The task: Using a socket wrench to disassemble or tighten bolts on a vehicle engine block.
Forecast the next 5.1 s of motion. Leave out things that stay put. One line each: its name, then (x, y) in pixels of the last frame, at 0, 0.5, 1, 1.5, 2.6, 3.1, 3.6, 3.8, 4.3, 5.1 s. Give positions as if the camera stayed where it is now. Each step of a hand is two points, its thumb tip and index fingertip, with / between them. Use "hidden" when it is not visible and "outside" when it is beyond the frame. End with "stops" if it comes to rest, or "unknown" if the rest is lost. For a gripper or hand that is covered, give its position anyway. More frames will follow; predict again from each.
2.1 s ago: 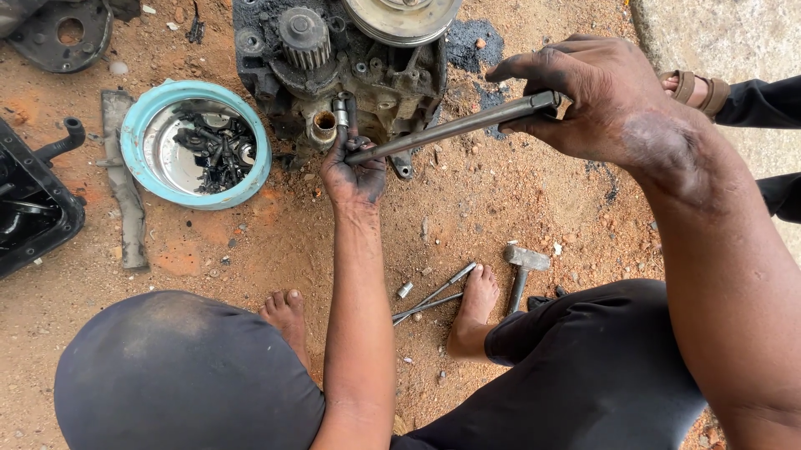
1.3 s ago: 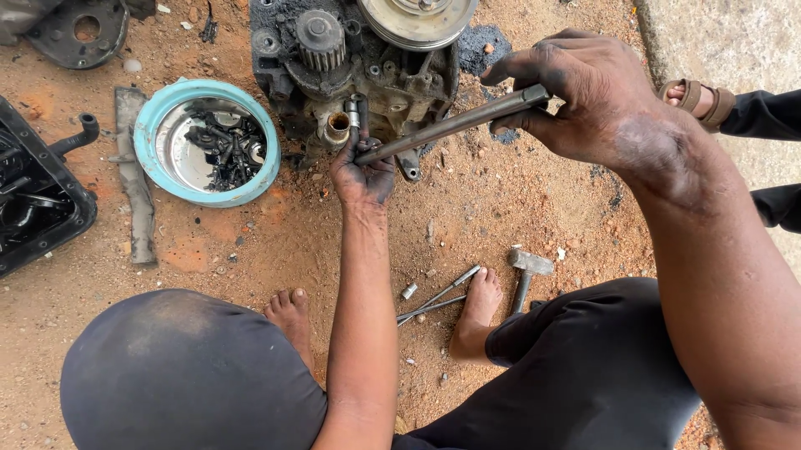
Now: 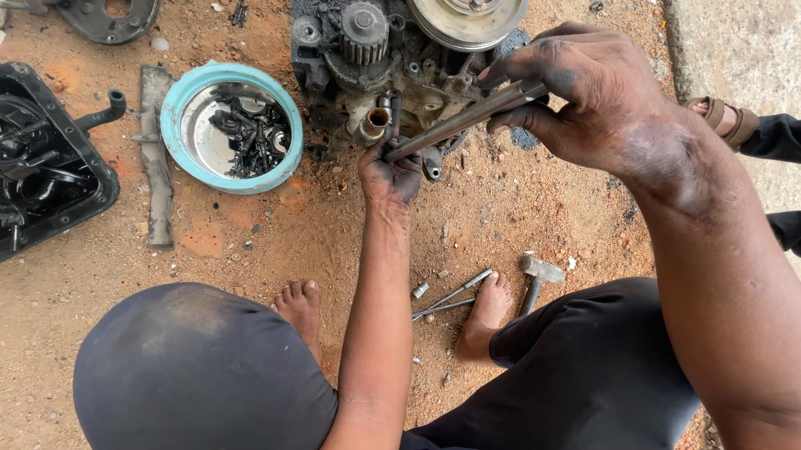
L-shaped steel socket wrench: (456, 124) (450, 125) (448, 124) (437, 121) (437, 163) (461, 176) (447, 181) (447, 182) (448, 175) (439, 176)
left hand: (383, 132)/(399, 120) (389, 136)/(398, 129) (399, 140)/(400, 140) (398, 140)/(403, 138) (384, 149)/(383, 148) (374, 151)/(373, 148) (373, 146)/(377, 143) (371, 150)/(377, 146) (379, 156)/(388, 137) (375, 142)/(378, 135)
right hand: (503, 118)/(494, 79) (480, 122)/(480, 81) (460, 124)/(460, 72) (439, 125)/(423, 69) (501, 182)/(514, 159) (544, 183)/(544, 172) (526, 196)/(518, 190) (525, 197)/(518, 191) (525, 181)/(523, 181) (506, 206)/(489, 186)

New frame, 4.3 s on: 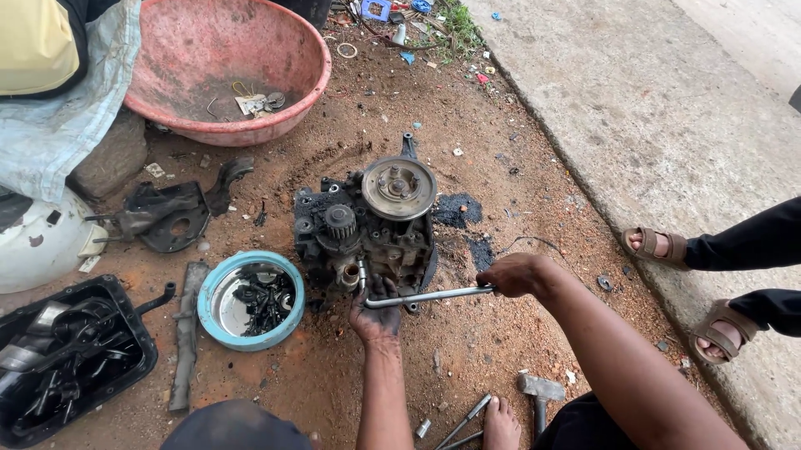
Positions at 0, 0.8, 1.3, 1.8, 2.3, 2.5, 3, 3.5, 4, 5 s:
L-shaped steel socket wrench: (425, 296) (420, 299) (423, 296) (427, 291) (433, 284) (433, 283) (434, 281) (431, 278) (428, 273) (427, 268)
left hand: (365, 291)/(371, 275) (363, 282)/(365, 276) (361, 280)/(365, 273) stops
right hand: (491, 289)/(490, 289) (483, 313)/(465, 300) (487, 300)/(474, 294) (496, 288)/(496, 283) (499, 278)/(495, 271) (500, 276)/(497, 269) (497, 272)/(491, 262) (491, 271)/(486, 260) (482, 265)/(469, 248) (473, 258)/(470, 244)

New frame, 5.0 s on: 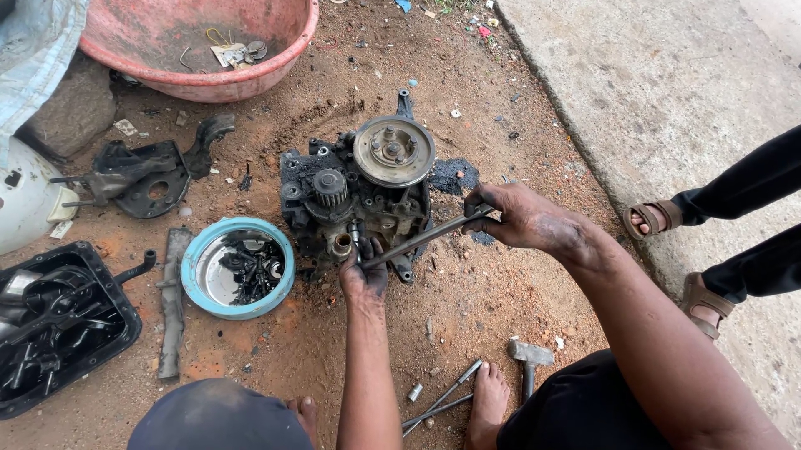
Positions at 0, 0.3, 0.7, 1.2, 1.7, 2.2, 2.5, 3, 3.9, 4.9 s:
L-shaped steel socket wrench: (422, 239) (419, 238) (418, 238) (412, 236) (409, 236) (403, 234) (397, 235) (388, 235) (365, 237) (343, 242)
right hand: (471, 230)/(469, 215) (468, 228)/(462, 214) (463, 228)/(456, 213) (452, 225)/(443, 205) (443, 225)/(436, 205) (428, 227)/(419, 198) (419, 230)/(409, 197) (409, 225)/(395, 192) (365, 237)/(344, 205) (359, 243)/(321, 219)

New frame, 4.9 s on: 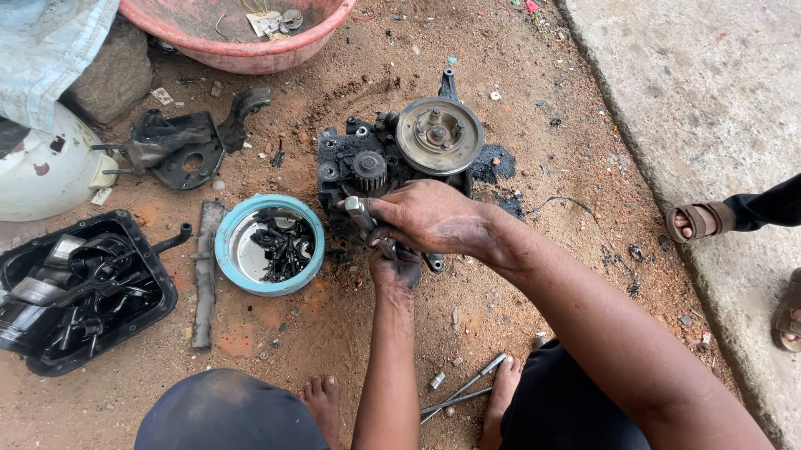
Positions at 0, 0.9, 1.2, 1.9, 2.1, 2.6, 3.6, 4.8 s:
L-shaped steel socket wrench: (370, 226) (425, 236) (463, 238) (451, 251) (449, 255) (450, 251) (460, 240) (456, 226)
right hand: (392, 232)/(355, 204) (436, 248)/(438, 236) (511, 247)/(497, 230) (521, 263)/(500, 251) (517, 267)/(501, 255) (516, 264)/(500, 253) (532, 238)/(513, 228) (508, 225)/(500, 204)

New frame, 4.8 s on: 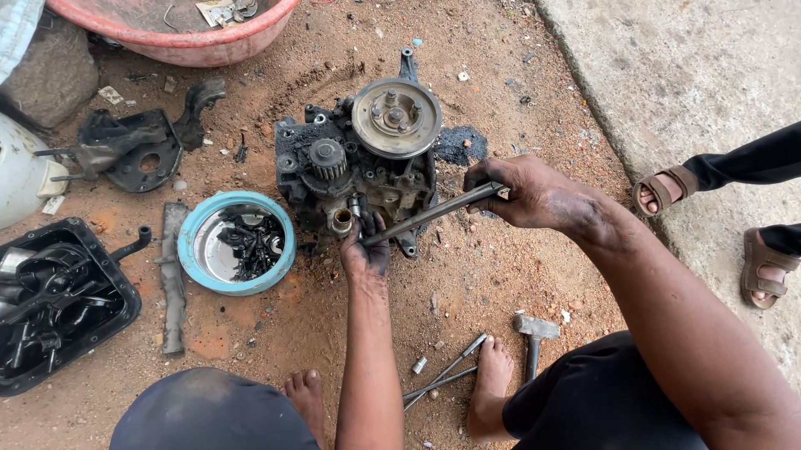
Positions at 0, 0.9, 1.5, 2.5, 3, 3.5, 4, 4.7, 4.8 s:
L-shaped steel socket wrench: (429, 214) (417, 210) (407, 208) (387, 206) (372, 209) (378, 220) (435, 231) (418, 245) (418, 240)
right hand: (476, 208)/(466, 188) (456, 206)/(444, 180) (439, 200)/(425, 171) (407, 203)/(381, 161) (394, 202)/(353, 158) (394, 221)/(378, 189) (500, 226)/(495, 213) (486, 253)/(485, 253) (488, 260)/(482, 253)

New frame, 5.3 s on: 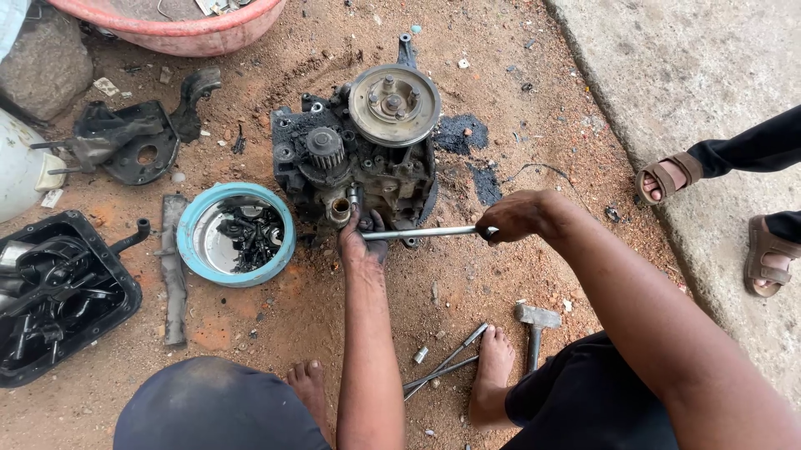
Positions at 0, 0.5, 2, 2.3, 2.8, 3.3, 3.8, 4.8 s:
L-shaped steel socket wrench: (423, 233) (425, 230) (429, 224) (428, 223) (430, 222) (434, 216) (435, 209) (420, 203)
right hand: (491, 245)/(489, 239) (494, 242)/(492, 235) (500, 231)/(502, 225) (499, 229)/(502, 224) (500, 228)/(501, 221) (507, 227)/(492, 214) (492, 208)/(477, 195) (463, 196)/(457, 177)

